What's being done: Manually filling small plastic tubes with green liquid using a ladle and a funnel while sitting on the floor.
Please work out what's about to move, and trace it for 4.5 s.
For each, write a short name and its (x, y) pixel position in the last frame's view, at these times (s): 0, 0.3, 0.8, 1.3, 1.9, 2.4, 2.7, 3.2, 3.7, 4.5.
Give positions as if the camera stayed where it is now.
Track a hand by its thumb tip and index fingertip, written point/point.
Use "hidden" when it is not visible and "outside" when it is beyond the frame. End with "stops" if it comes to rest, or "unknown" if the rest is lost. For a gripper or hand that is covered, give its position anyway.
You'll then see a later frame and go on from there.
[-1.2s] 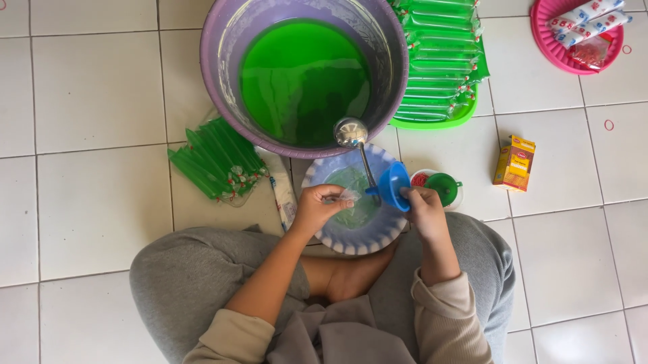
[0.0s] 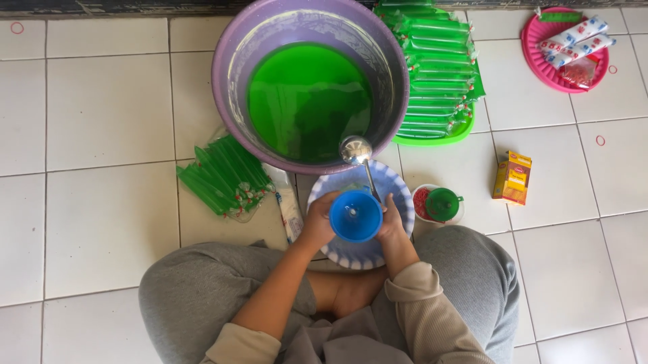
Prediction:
blue plastic funnel: (355, 215) (360, 205) (350, 191) (344, 181) (338, 182) (371, 207) (358, 192) (346, 174) (353, 177) (359, 183)
metal ladle: (366, 168) (354, 159) (363, 129) (366, 139) (362, 203) (365, 125) (358, 131) (379, 153) (393, 137) (359, 125)
clear plastic tube: hidden hidden (332, 204) (328, 199) (336, 207) (343, 215) (336, 207) (326, 194) (331, 198) (334, 201)
left hand: (346, 208)/(347, 201) (356, 205)/(353, 210) (342, 198)/(339, 202) (342, 194)/(334, 196) (335, 191)/(329, 199) (363, 207)/(363, 211) (354, 196)/(351, 205) (345, 189)/(340, 177) (349, 192)/(345, 184) (352, 195)/(349, 191)
right hand: (388, 191)/(385, 210) (400, 179)/(392, 173) (380, 131)/(372, 126) (419, 133)/(403, 131) (406, 236)/(390, 224) (384, 129)/(378, 123) (400, 126)/(389, 122) (443, 158)/(423, 154) (447, 164)/(428, 163) (408, 117)/(395, 114)

